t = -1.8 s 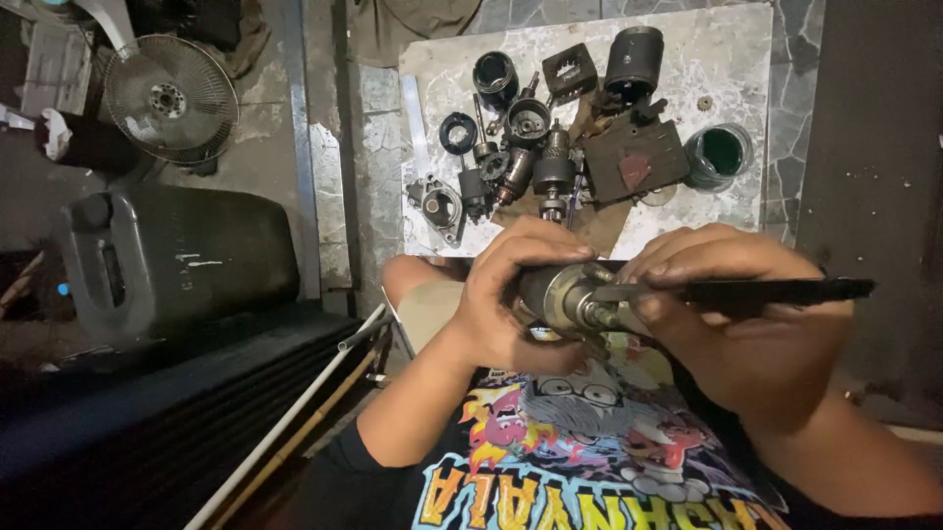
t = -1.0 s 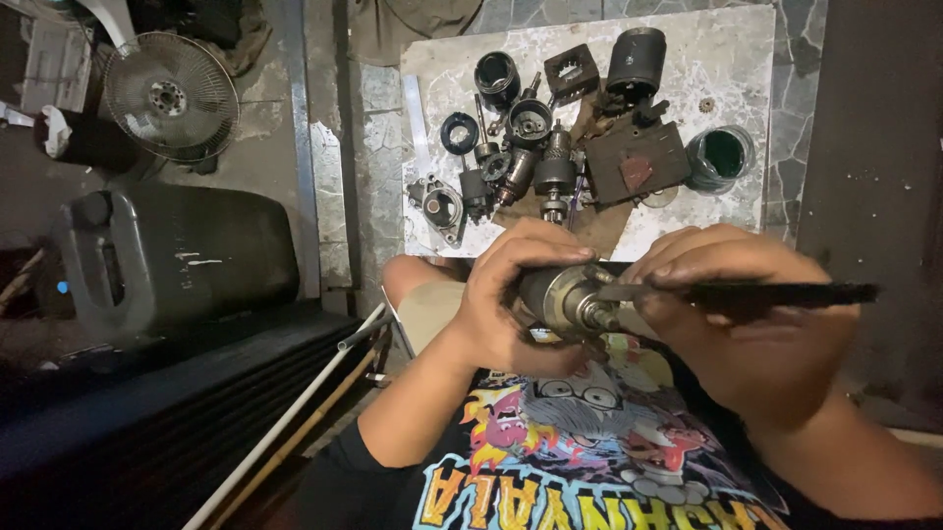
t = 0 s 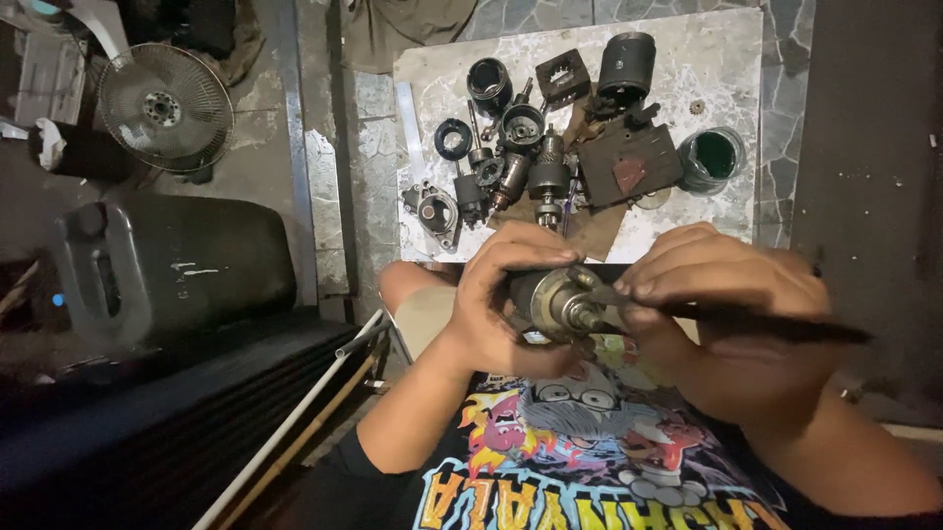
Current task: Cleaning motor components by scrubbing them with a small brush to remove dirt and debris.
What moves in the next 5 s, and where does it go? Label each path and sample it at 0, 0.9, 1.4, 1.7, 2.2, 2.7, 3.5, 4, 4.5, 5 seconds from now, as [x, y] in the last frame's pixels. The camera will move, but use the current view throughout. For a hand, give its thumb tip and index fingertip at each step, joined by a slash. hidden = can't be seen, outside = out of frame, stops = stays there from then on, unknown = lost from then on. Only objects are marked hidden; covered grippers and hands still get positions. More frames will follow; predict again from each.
scraper blade with black handle: [732, 315] [726, 340] [721, 314] [718, 314] [689, 353] [741, 314] [713, 315] [719, 320] [715, 341] [675, 366]
left hand: [580, 353]/[561, 257] [579, 331]/[557, 255] [579, 337]/[566, 254] [578, 338]/[567, 251] [579, 328]/[561, 242] [578, 322]/[553, 246] [578, 345]/[563, 258] [572, 339]/[553, 257] [575, 330]/[556, 247] [587, 317]/[554, 240]
right hand: [624, 318]/[652, 300] [624, 332]/[643, 312] [620, 318]/[646, 293] [624, 319]/[649, 299] [602, 327]/[610, 319] [645, 301]/[684, 297] [617, 314]/[628, 304] [619, 316]/[637, 303] [615, 325]/[633, 314] [589, 326]/[597, 328]

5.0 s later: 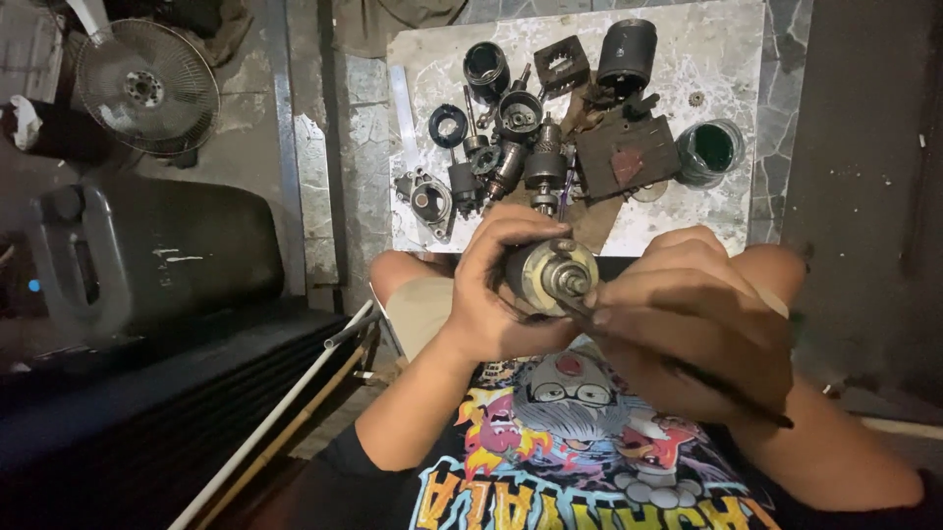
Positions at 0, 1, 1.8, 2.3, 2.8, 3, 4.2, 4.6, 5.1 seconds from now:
cylindrical metal starter solenoid: [551, 275] [560, 293] [560, 292] [557, 292] [558, 278] [559, 274] [559, 271] [557, 269] [549, 266]
scraper blade with black handle: [678, 364] [716, 328] [723, 322] [735, 312] [731, 331] [717, 329] [688, 331] [693, 290] [702, 269]
left hand: [585, 311]/[554, 232] [580, 334]/[573, 254] [577, 348]/[562, 243] [578, 350]/[556, 252] [578, 331]/[555, 238] [577, 320]/[550, 229] [587, 312]/[543, 229] [582, 313]/[540, 226] [571, 309]/[537, 223]
right hand: [589, 322]/[599, 324] [613, 320]/[641, 307] [617, 329]/[638, 307] [630, 308]/[654, 294] [628, 320]/[653, 305] [621, 311]/[648, 303] [617, 310]/[639, 306] [630, 291]/[668, 261] [666, 276]/[682, 238]

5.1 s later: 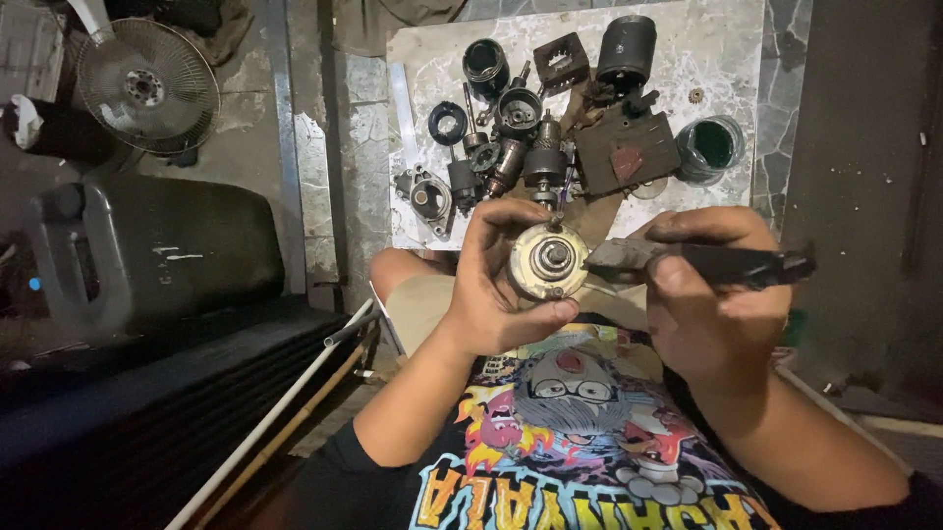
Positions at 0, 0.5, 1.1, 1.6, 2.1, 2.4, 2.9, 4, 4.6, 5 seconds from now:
cylindrical metal starter solenoid: [547, 262] [546, 262] [541, 261] [540, 263] [538, 280] [537, 290] [540, 289] stops
scraper blade with black handle: [700, 264] [659, 289] [685, 276] [669, 265] [740, 277] [718, 293] [727, 297] [698, 358] [701, 357] [728, 338]
left hand: [569, 306]/[534, 219] [572, 306]/[531, 219] [565, 304]/[528, 222] [561, 307]/[532, 221] [562, 321]/[526, 239] [567, 325]/[528, 249] [572, 321]/[534, 249] [573, 328]/[547, 249] [565, 342]/[566, 248] [566, 334]/[558, 246]
right hand: [664, 271]/[679, 233] [611, 290]/[620, 258] [630, 287]/[664, 244] [639, 274]/[650, 237] [690, 280]/[705, 247] [635, 319]/[670, 276] [634, 302]/[668, 282] [609, 335]/[621, 311] [611, 332]/[623, 309] [622, 328]/[645, 306]

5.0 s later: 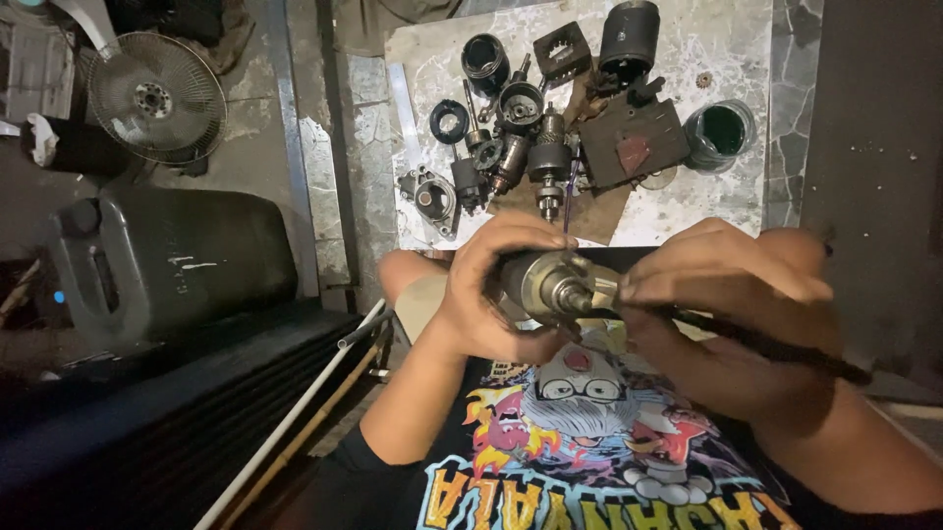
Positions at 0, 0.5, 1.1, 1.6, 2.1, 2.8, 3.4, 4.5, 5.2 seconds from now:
cylindrical metal starter solenoid: [545, 286] [541, 272] [548, 264] [547, 266] [545, 255] [549, 262] [546, 264] [551, 260] [550, 270]
scraper blade with black handle: [729, 333] [720, 327] [704, 319] [692, 310] [691, 262] [684, 273] [683, 275] [691, 310] [702, 292]
left hand: [568, 331]/[554, 243] [567, 318]/[535, 230] [574, 305]/[541, 222] [575, 307]/[536, 227] [548, 289]/[547, 213] [535, 294]/[552, 222] [524, 274]/[550, 212] [563, 304]/[545, 220] [577, 312]/[534, 225]
right hand: [622, 324]/[642, 302] [618, 326]/[633, 301] [610, 306]/[621, 287] [599, 308]/[610, 282] [621, 270]/[632, 241] [612, 274]/[621, 250] [606, 281]/[613, 259] [607, 303]/[619, 286] [607, 307]/[630, 286]

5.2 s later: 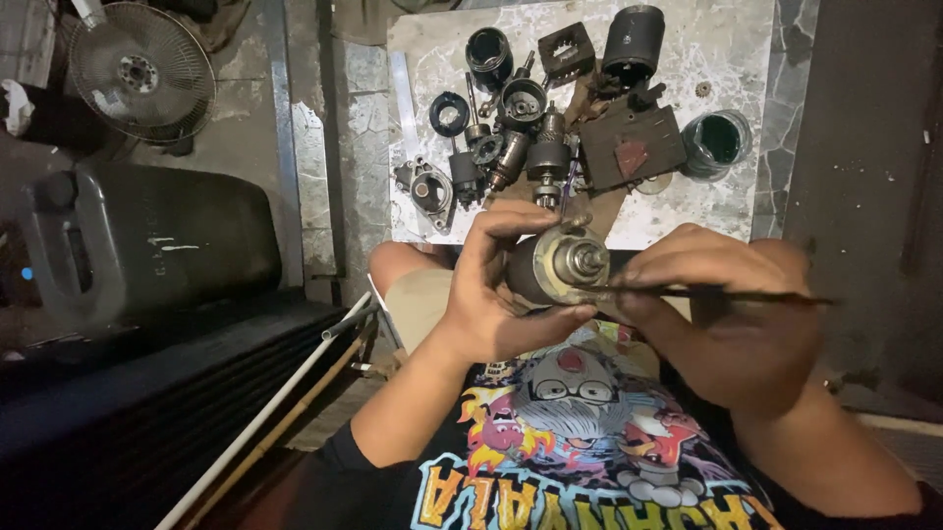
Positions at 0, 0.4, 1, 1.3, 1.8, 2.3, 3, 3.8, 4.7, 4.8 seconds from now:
cylindrical metal starter solenoid: [558, 266] [556, 266] [553, 268] [547, 263] [537, 274] [544, 274] [551, 288] [551, 296] [551, 317] [548, 320]
scraper blade with black handle: [712, 294] [736, 242] [725, 253] [695, 342] [740, 277] [741, 258] [726, 305] [725, 300] [699, 334] [699, 344]
left hand: [583, 310]/[544, 221] [572, 311]/[545, 221] [567, 317]/[543, 222] [560, 308]/[540, 217] [524, 315]/[538, 231] [563, 318]/[542, 232] [564, 337]/[563, 250] [549, 351]/[579, 257] [523, 334]/[587, 301] [520, 327]/[583, 303]
right hand: [615, 306]/[641, 285] [657, 278]/[687, 237] [642, 273]/[677, 240] [618, 322]/[632, 304] [633, 287]/[654, 259] [647, 279]/[664, 255] [627, 312]/[639, 292] [618, 310]/[638, 292] [626, 339]/[609, 323] [652, 350]/[608, 335]

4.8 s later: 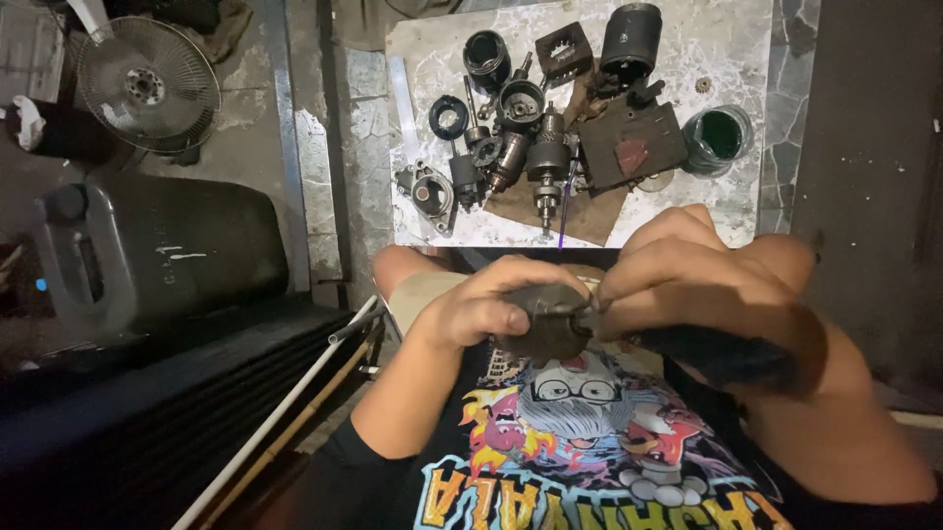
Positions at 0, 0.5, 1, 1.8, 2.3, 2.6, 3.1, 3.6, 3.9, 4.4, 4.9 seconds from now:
cylindrical metal starter solenoid: [544, 321] [542, 282] [543, 282] [547, 272] [543, 272] [536, 271] [543, 264] [478, 250] [483, 254] [502, 256] [530, 234]
scraper blade with black handle: [690, 343] [715, 287] [711, 284] [717, 305] [714, 318] [762, 265] [715, 269] [639, 190] [616, 174] [639, 177] [639, 177]
purple toothbrush: [564, 202] [564, 202] [564, 202] [564, 202] [564, 202] [564, 202] [564, 202] [564, 202] [564, 202] [586, 168] [619, 210]
left hand: [516, 329]/[579, 303] [519, 317]/[564, 249] [528, 319]/[570, 246] [573, 314]/[544, 225] [574, 295]/[523, 238] [571, 299]/[519, 232] [574, 294]/[536, 223] [513, 273]/[470, 218] [521, 282]/[475, 224] [538, 285]/[494, 225] [576, 275]/[526, 214]
right hand: [642, 350]/[600, 335] [618, 299]/[628, 288] [612, 306]/[623, 290] [607, 300]/[631, 285] [607, 303]/[628, 289] [668, 266]/[733, 240] [655, 277]/[672, 254] [649, 209]/[649, 198] [628, 195]/[629, 181] [573, 205]/[585, 202] [634, 249]/[626, 244]

